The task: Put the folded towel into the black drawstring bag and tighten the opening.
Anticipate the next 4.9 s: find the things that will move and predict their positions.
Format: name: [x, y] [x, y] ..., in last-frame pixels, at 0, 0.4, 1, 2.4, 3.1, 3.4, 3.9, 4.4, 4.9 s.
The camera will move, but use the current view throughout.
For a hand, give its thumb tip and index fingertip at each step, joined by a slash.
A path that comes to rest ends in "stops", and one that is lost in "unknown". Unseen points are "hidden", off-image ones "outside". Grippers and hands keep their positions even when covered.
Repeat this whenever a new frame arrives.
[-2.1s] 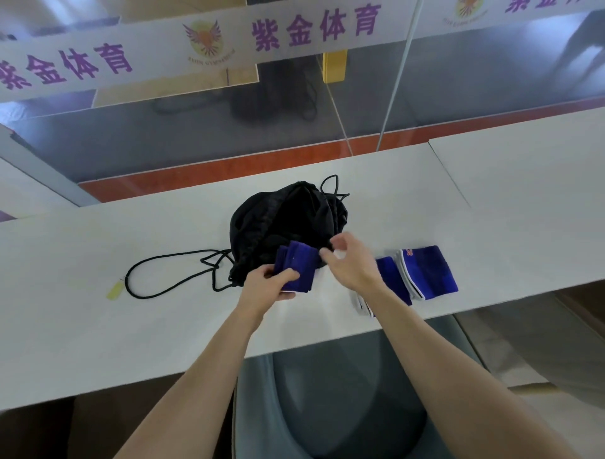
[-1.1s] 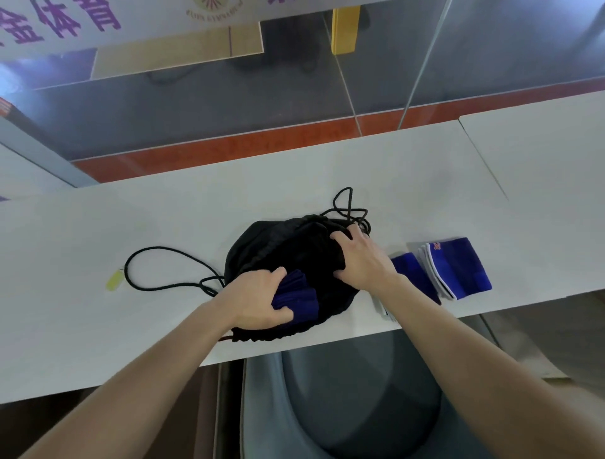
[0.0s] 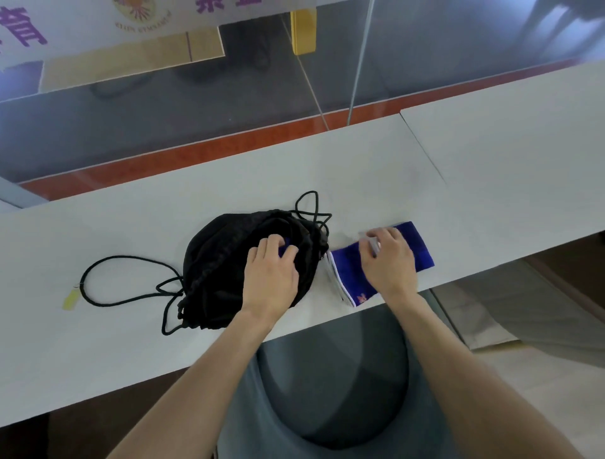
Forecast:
black drawstring bag: [248, 267] [248, 267] [248, 267] [257, 255] [253, 271] [245, 276] [238, 277] [244, 277] [245, 280]
small folded blue towel: [285, 248] [274, 251] [274, 251] [274, 251] [274, 251] [274, 251] [274, 251] [268, 255] [263, 258]
white-edged folded blue cloth: [408, 248] [401, 254] [373, 271] [260, 306] [220, 278] [213, 280] [218, 275] [235, 269] [220, 276]
white-edged folded blue cloth: [352, 274] [360, 273] [354, 292] [253, 267] hidden hidden hidden hidden hidden
left hand: [288, 266]/[290, 255] [346, 286]/[347, 268] [334, 264]/[332, 266] [224, 280]/[227, 257] [210, 280]/[202, 239] [208, 286]/[208, 239] [255, 304]/[239, 253] [257, 304]/[246, 238] [246, 309]/[225, 239]
right hand: [366, 237]/[368, 234] [395, 266]/[418, 266] [384, 284]/[389, 281] [274, 298]/[277, 275] [247, 274]/[250, 243] [237, 277]/[256, 251] [270, 256]/[270, 258] [284, 270]/[277, 258] [260, 289]/[275, 258]

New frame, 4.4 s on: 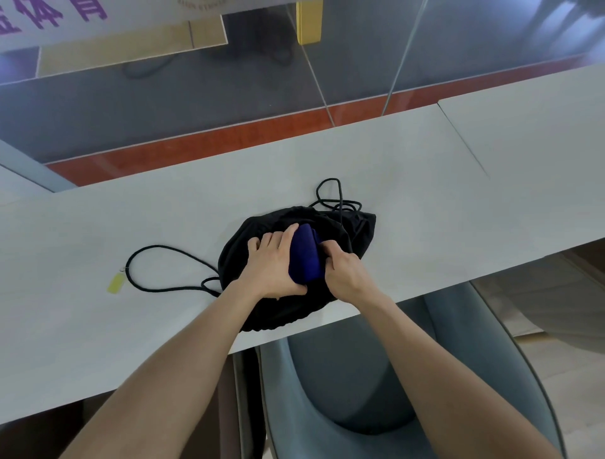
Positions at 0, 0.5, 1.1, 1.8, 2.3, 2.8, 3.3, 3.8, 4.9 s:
black drawstring bag: [293, 263] [292, 267] [290, 275] [271, 270] [268, 265] [270, 265] [265, 265] [250, 292] [266, 271]
small folded blue towel: [317, 242] [310, 246] [304, 254] [304, 254] hidden hidden hidden hidden hidden
white-edged folded blue cloth: [302, 254] [290, 260] [257, 275] [257, 275] [257, 275] [257, 275] hidden hidden hidden
left hand: [309, 290]/[293, 224] [295, 295]/[272, 226] [253, 302]/[220, 295] [201, 266]/[198, 273] [206, 272]/[184, 259] [183, 274]/[173, 244] [88, 223]/[103, 200] [190, 261]/[176, 278] [181, 228]/[181, 251]
right hand: [334, 257]/[323, 246] [306, 276]/[319, 246] [344, 234]/[354, 232] [327, 251]/[331, 257] [367, 244]/[351, 231] [356, 248]/[354, 258] [400, 211]/[408, 239] [344, 258]/[354, 274] [337, 221]/[340, 239]

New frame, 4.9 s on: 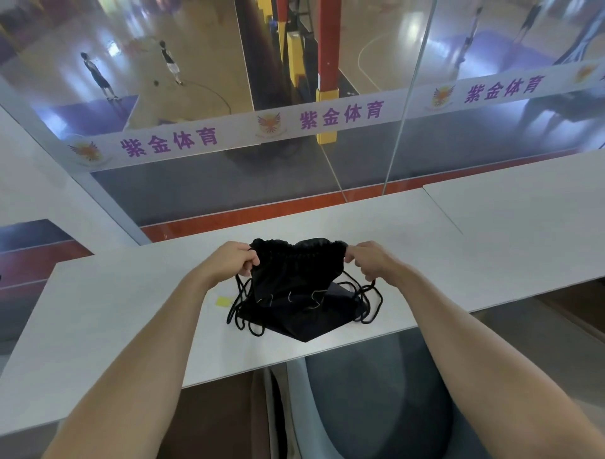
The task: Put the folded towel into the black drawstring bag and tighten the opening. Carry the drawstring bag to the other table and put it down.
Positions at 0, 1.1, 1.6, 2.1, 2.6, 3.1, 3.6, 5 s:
black drawstring bag: [300, 289] [315, 281] [385, 310] outside hidden hidden hidden hidden
left hand: [251, 255]/[249, 269] [299, 208]/[284, 232] [351, 239]/[323, 246] outside unknown
right hand: [347, 254]/[349, 267] [359, 221]/[372, 240] [441, 200]/[481, 234] outside unknown

